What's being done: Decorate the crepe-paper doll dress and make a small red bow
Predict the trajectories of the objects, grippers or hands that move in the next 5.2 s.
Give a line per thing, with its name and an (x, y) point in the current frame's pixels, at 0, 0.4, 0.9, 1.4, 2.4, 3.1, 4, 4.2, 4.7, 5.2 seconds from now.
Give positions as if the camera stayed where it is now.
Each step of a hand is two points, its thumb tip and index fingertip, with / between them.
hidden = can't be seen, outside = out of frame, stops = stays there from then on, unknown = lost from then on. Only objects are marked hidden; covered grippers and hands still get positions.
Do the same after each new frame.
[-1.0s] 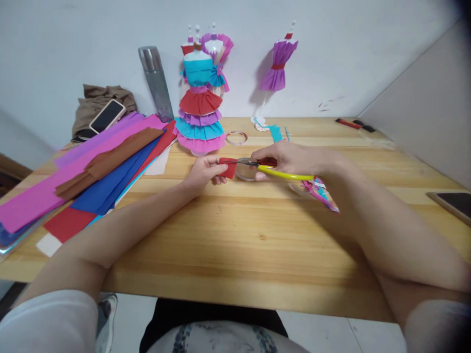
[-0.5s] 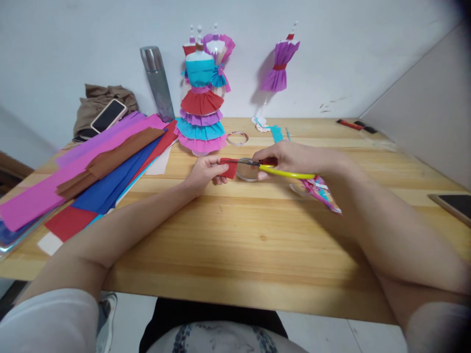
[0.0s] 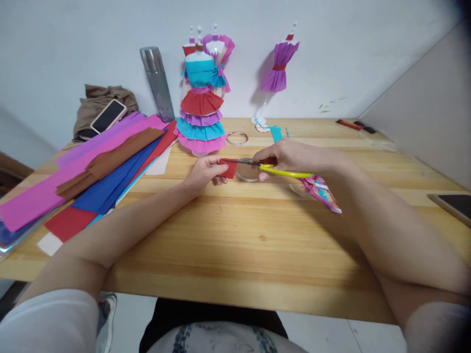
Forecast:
scissors with red and yellow handles: (265, 165) (266, 163) (265, 162) (262, 164) hidden (245, 207) stops
small folded red crepe paper piece: (230, 168) (229, 164) (229, 163) (230, 167) (216, 154) (219, 156) (219, 157) (219, 157) (220, 157) (223, 160)
small red paper offcut: hidden hidden hidden hidden (226, 176) (226, 176) hidden hidden (277, 153) (291, 137)
left hand: (232, 166)/(227, 171) (232, 162)/(229, 168) (232, 160)/(227, 170) (232, 163)/(227, 172) (218, 149)/(215, 158) (221, 150)/(216, 160) (221, 151)/(217, 160) (223, 150)/(218, 162) (223, 152)/(219, 161) (226, 157)/(221, 166)

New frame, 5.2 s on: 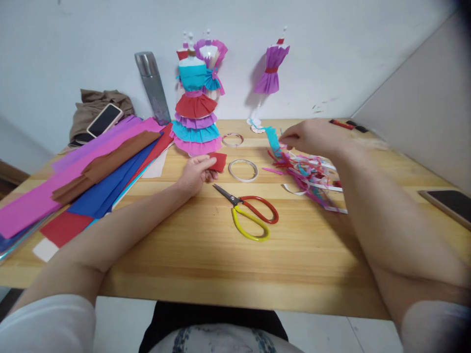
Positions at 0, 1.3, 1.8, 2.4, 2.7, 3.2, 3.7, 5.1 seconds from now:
scissors with red and yellow handles: (242, 207) (242, 207) (242, 207) (242, 207) (242, 207) (242, 207) (242, 207) (272, 164)
small folded red crepe paper piece: (219, 162) (226, 169) stops
left hand: (221, 159)/(217, 168) (233, 175)/(227, 178) (232, 176)/(227, 181) (233, 174)/(226, 176) (232, 169)/(225, 173) (226, 163)/(224, 171) (233, 170)/(226, 173) (229, 169)/(227, 173)
right hand: (282, 142)/(284, 148) (222, 169)/(231, 171) (220, 170)/(229, 169) (222, 167)/(232, 165) (224, 166)/(231, 165) (223, 164)/(231, 164) (223, 166)/(230, 166) (279, 177)/(261, 165)

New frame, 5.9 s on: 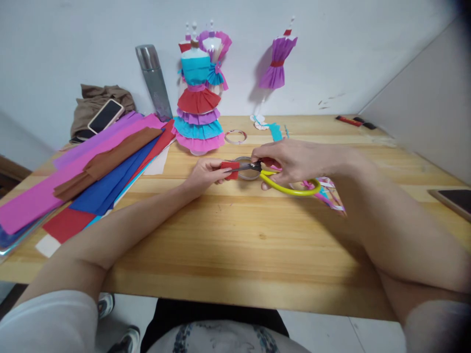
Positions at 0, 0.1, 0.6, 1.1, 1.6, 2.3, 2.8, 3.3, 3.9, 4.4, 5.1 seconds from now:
scissors with red and yellow handles: (267, 171) (267, 170) (267, 170) (268, 169) (268, 167) (269, 167) (269, 167) (268, 166) (269, 165) (266, 167) (258, 193)
small folded red crepe paper piece: (230, 171) (231, 171) (231, 171) (231, 172) (231, 171) (231, 171) (231, 171) (231, 170) (231, 170) (232, 173) (216, 156)
left hand: (238, 172)/(237, 170) (237, 172)/(237, 170) (237, 174)/(238, 172) (238, 173)/(237, 173) (238, 173)/(232, 176) (238, 172)/(232, 177) (236, 172)/(232, 176) (236, 171)/(230, 176) (237, 172)/(231, 176) (238, 174)/(232, 177) (220, 153)/(216, 161)
right hand: (263, 182)/(269, 169) (264, 180)/(270, 169) (261, 182)/(270, 169) (260, 183)/(266, 171) (261, 181)/(268, 169) (260, 179)/(265, 170) (259, 180)/(265, 170) (262, 176)/(263, 170) (257, 178)/(265, 170) (256, 178)/(264, 171) (258, 199)/(259, 196)

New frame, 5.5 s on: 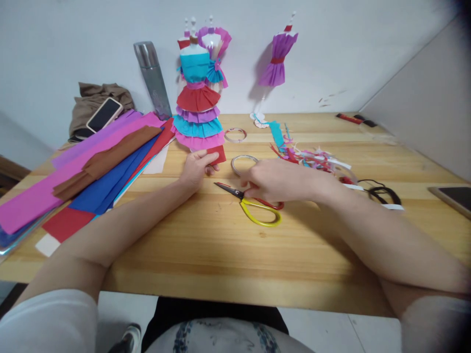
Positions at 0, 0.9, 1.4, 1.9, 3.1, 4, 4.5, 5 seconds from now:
scissors with red and yellow handles: (249, 200) (250, 201) (250, 201) (250, 201) (250, 201) (250, 201) (243, 200) (263, 148)
small folded red crepe paper piece: (217, 155) (217, 155) (217, 155) (227, 165) stops
left hand: (222, 153)/(218, 160) (221, 154)/(219, 161) (220, 154)/(219, 159) (234, 167)/(227, 174) (237, 166)/(231, 167) (231, 163)/(228, 169) stops
right hand: (239, 185)/(245, 191) (229, 185)/(226, 193) unknown

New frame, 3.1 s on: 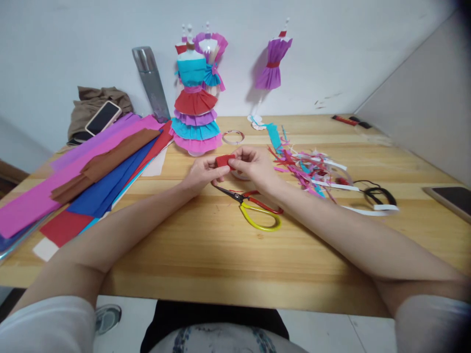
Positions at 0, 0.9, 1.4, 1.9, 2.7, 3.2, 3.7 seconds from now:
scissors with red and yellow handles: (248, 203) (248, 203) (241, 202) (260, 151) (263, 163) stops
right hand: (224, 161)/(234, 163) (229, 178)/(245, 180) (242, 202)/(228, 196) (255, 161)/(238, 140) (257, 170)/(255, 165) (256, 171)/(256, 168) (260, 167)/(257, 167)

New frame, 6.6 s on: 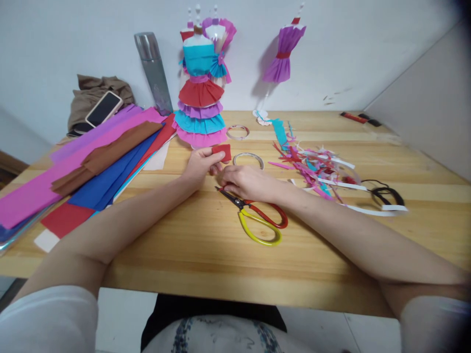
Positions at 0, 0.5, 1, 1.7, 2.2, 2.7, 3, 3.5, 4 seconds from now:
small folded red crepe paper piece: (222, 153) (222, 153) (223, 153) (230, 161) (230, 165) (229, 159) (230, 161) (231, 161) (232, 158)
left hand: (226, 152)/(225, 160) (229, 151)/(225, 160) (228, 152)/(225, 161) (235, 161)/(231, 167) (234, 167)/(232, 171) (235, 162)/(231, 167) (233, 164)/(230, 169) (233, 162)/(228, 169) (236, 157)/(227, 168)
right hand: (226, 187)/(223, 191) (247, 166)/(245, 170) (298, 137)/(301, 142) (240, 151)/(234, 149) (232, 162)/(234, 168) (228, 155)/(237, 160) (227, 158)/(235, 163) (227, 158)/(235, 163) (232, 151)/(240, 159)

